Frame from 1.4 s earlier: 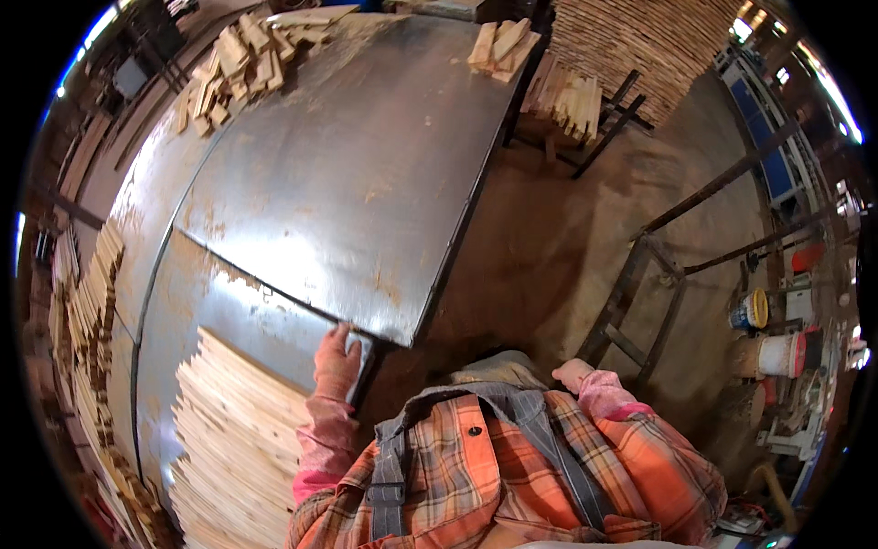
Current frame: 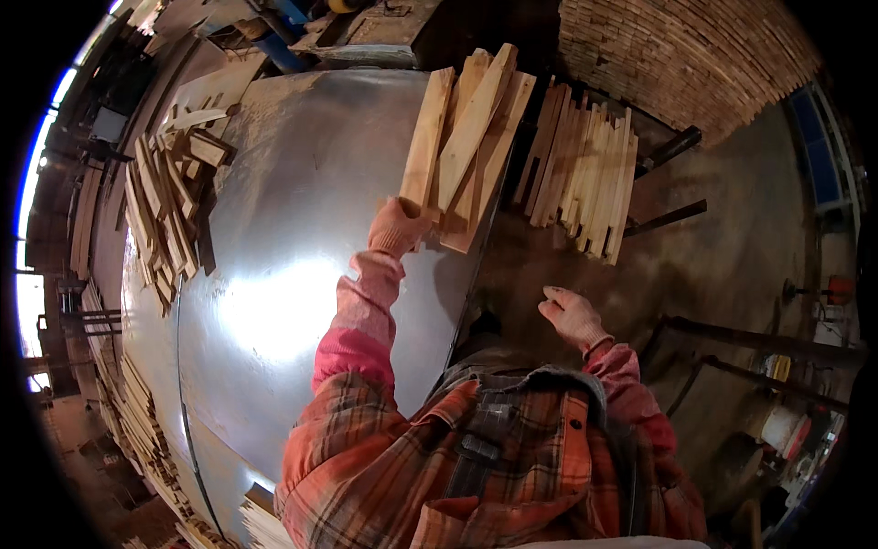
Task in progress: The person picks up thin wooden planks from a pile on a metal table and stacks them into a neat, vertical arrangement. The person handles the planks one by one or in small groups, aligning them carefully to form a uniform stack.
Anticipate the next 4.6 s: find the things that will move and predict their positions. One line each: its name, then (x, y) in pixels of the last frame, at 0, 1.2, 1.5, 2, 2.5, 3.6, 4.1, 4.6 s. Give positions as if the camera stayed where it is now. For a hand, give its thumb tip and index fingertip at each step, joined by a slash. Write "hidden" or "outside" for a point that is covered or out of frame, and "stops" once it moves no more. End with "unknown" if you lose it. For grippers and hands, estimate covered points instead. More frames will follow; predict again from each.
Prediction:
pale wooden plank: (425, 144) (653, 124) (645, 169) (641, 182) (631, 173) stops
pale wooden plank: (475, 126) (475, 126) (475, 126) (463, 104) (474, 102) (585, 128) (560, 123) (554, 125)
pale wooden plank: hidden hidden hidden hidden hidden (465, 107) (459, 121) (454, 129)
left hand: (431, 221)/(411, 216) (569, 208)/(555, 171) (452, 173)/(417, 140) (439, 191)/(411, 175) (456, 183)/(435, 179) (470, 179)/(456, 158) (465, 212)/(450, 196) (450, 217)/(438, 200)
right hand: (541, 304)/(547, 289) (620, 179)/(614, 181) (623, 208)/(620, 216) (623, 218)/(624, 224) (615, 209)/(624, 209) (560, 180)/(560, 184) (539, 163)/(547, 165) (537, 161)/(541, 161)

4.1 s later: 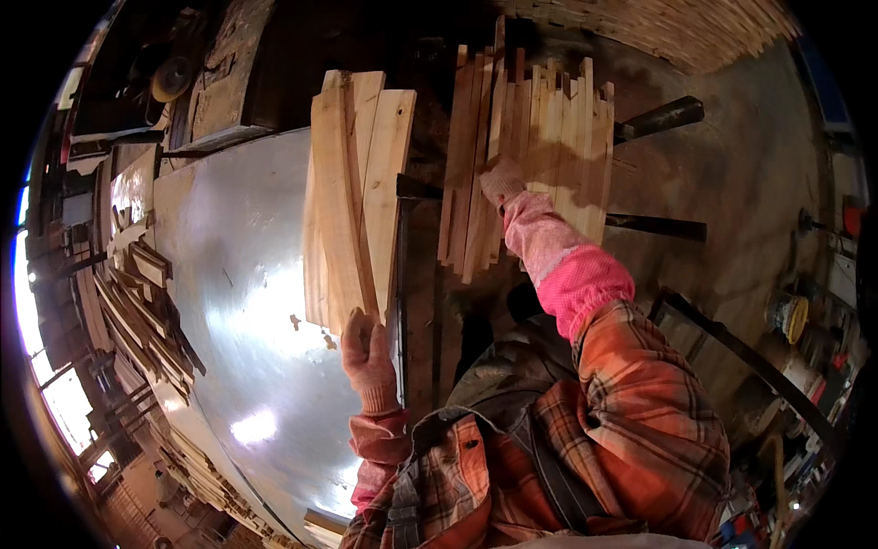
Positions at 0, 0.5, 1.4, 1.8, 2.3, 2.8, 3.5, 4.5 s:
pale wooden plank: (495, 117) (494, 109) (496, 97) (496, 97) (496, 97) (496, 97) hidden hidden
pale wooden plank: (342, 199) (342, 208) (338, 223) (396, 181) (529, 160) (514, 161) hidden hidden
wide wooden plank: (387, 199) (387, 199) (387, 199) (387, 199) (387, 199) (377, 198) (436, 192) (499, 163)
knotted wooden plank: hidden hidden hidden hidden (349, 189) (349, 189) (349, 189) (370, 203)
left hand: (380, 329)/(359, 310) (367, 333)/(349, 315) (355, 292)/(343, 273) (431, 308)/(422, 267) (382, 267)/(342, 242) (379, 287)/(361, 260) (446, 283)/(442, 255) (372, 262)/(378, 253)
right hand: (481, 175)/(493, 169) (483, 156)/(490, 152) (471, 218)/(471, 200) (414, 273)/(421, 224) (525, 193)/(531, 199) (500, 175)/(514, 171) (451, 236)/(451, 230) (414, 292)/(418, 241)

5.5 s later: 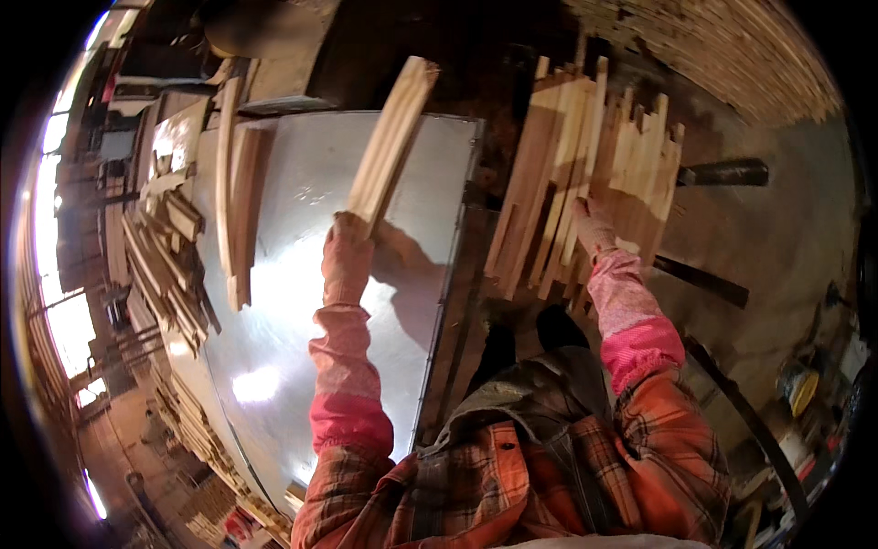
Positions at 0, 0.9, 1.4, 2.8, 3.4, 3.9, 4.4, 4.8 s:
small bunch of thin planks: (388, 148) (612, 211) (602, 192) (488, 310) hidden hidden hidden hidden
bundle of wooden planks: (241, 213) (241, 213) (241, 213) (206, 279) (213, 273) (230, 311) (289, 376) (341, 413)
left hand: (368, 242)/(343, 215) (438, 272)/(407, 239) (432, 277)/(402, 246) (226, 298)/(200, 295) (225, 305)/(212, 294) (243, 333)/(248, 323) (309, 407)/(299, 396) (369, 446)/(368, 436)
right hand: (576, 197)/(586, 199) (598, 227)/(602, 231) (585, 197)/(592, 205) (357, 320)/(352, 290) (372, 300)/(364, 268) (325, 313)/(325, 284) (312, 367)/(321, 374) (377, 418)/(387, 413)

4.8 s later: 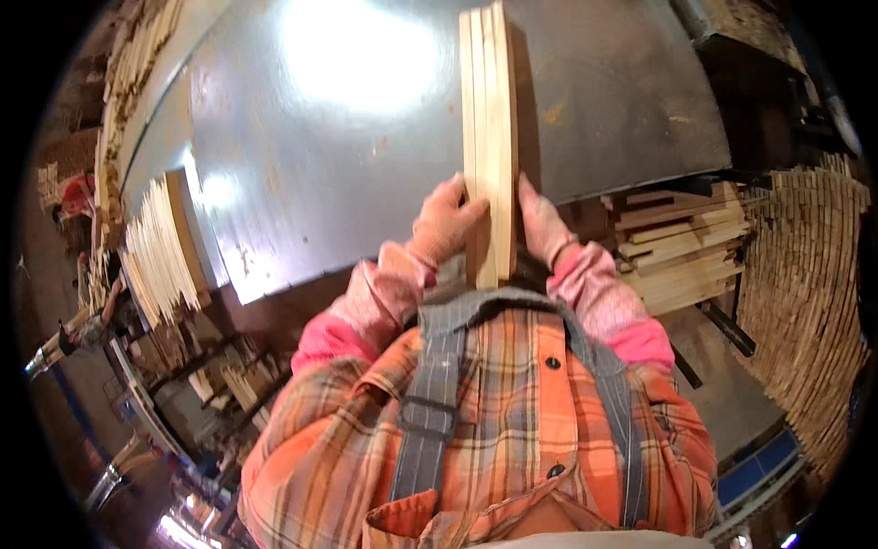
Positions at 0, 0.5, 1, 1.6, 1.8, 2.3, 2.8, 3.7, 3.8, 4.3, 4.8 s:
bundle of wooden planks: (490, 144) (490, 144) (288, 230) (178, 254) (174, 254) (181, 247) (187, 232) stops
thin wooden plank: hidden hidden hidden hidden hidden (182, 210) (181, 222) (228, 113) (221, 151) (209, 184) (218, 182)
thin wooden plank: hidden hidden hidden (236, 70) (236, 70) (236, 70) (236, 70) (236, 70) (223, 37) (178, 129) (189, 192)
left hand: (485, 205)/(473, 192) (503, 171)/(451, 128) (275, 213)/(320, 185) (175, 253)/(181, 223) (173, 257)/(176, 227) (198, 234)/(186, 238) (195, 217)/(183, 217) (227, 153)/(227, 145) (223, 177)/(231, 176) (213, 205)/(215, 201) (239, 212)/(241, 204)
right hand: (514, 192)/(499, 195) (488, 215)/(486, 220) (540, 265)/(547, 275) (371, 222)/(379, 215) (350, 218)/(360, 210) (340, 209)/(351, 211) (316, 218)/(322, 212) (312, 34)/(318, 14) (318, 17)/(322, 2) (251, 116)/(264, 113) (256, 184)/(265, 188)

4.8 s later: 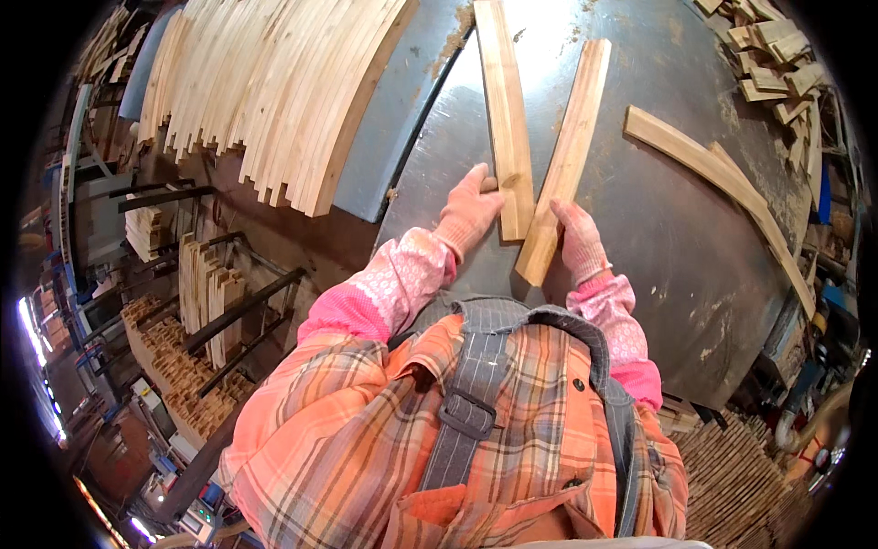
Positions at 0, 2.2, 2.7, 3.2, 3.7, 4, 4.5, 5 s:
thin wooden plank: (506, 121) (547, 215) (277, 223) (219, 289) (170, 271) (132, 272) (201, 308) (216, 307)
thin wooden plank: (568, 158) (561, 270) (220, 360) (163, 376) (143, 325) (128, 280) (199, 309) (214, 311)
left hand: (502, 196)/(482, 165) (530, 284)/(526, 257) (348, 265)/(327, 237) (225, 294)/(202, 265) (176, 258)/(188, 257) (134, 272)/(136, 270) (205, 315)/(204, 307) (219, 316)/(220, 311)
right hand: (557, 203)/(547, 205) (547, 257)/(543, 246) (424, 290)/(413, 246) (303, 289)/(293, 256) (241, 270)/(219, 248) (252, 261)/(247, 236) (271, 267)/(280, 248) (261, 264)/(272, 247)

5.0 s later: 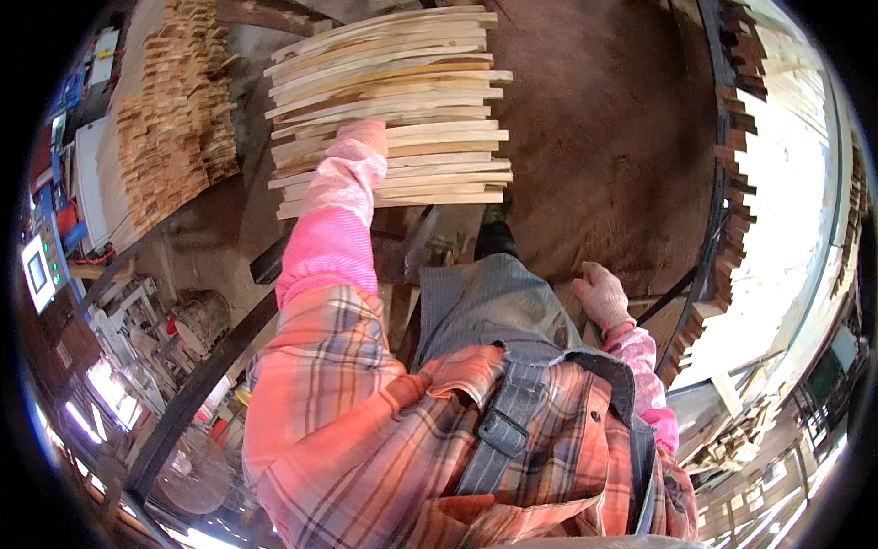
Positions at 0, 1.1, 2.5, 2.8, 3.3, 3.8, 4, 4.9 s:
narrow wooden plank: hidden (733, 433) (713, 380) (710, 379) (707, 379) (703, 391) stops
rough wooden plank: hidden (732, 465) (705, 471) (700, 498) (691, 475) (699, 474) (699, 424) (698, 421)
pale wooden plank: hidden hidden (696, 458) (696, 458) (696, 458) (696, 458) (696, 458) (687, 391)
left hand: (371, 142)/(373, 132) (713, 417)/(727, 405) (693, 395)/(692, 385) (695, 390)/(691, 383) (694, 386)/(689, 383) (682, 408)/(687, 388) (682, 402)/(696, 382) (684, 405)/(703, 380)
right hand: (582, 281)/(590, 266) (644, 415)/(651, 403) (666, 443)/(661, 435) (654, 465)/(663, 449) (637, 453)/(637, 438) (642, 438)/(647, 429) (662, 437)/(672, 431) (661, 436)/(672, 428)

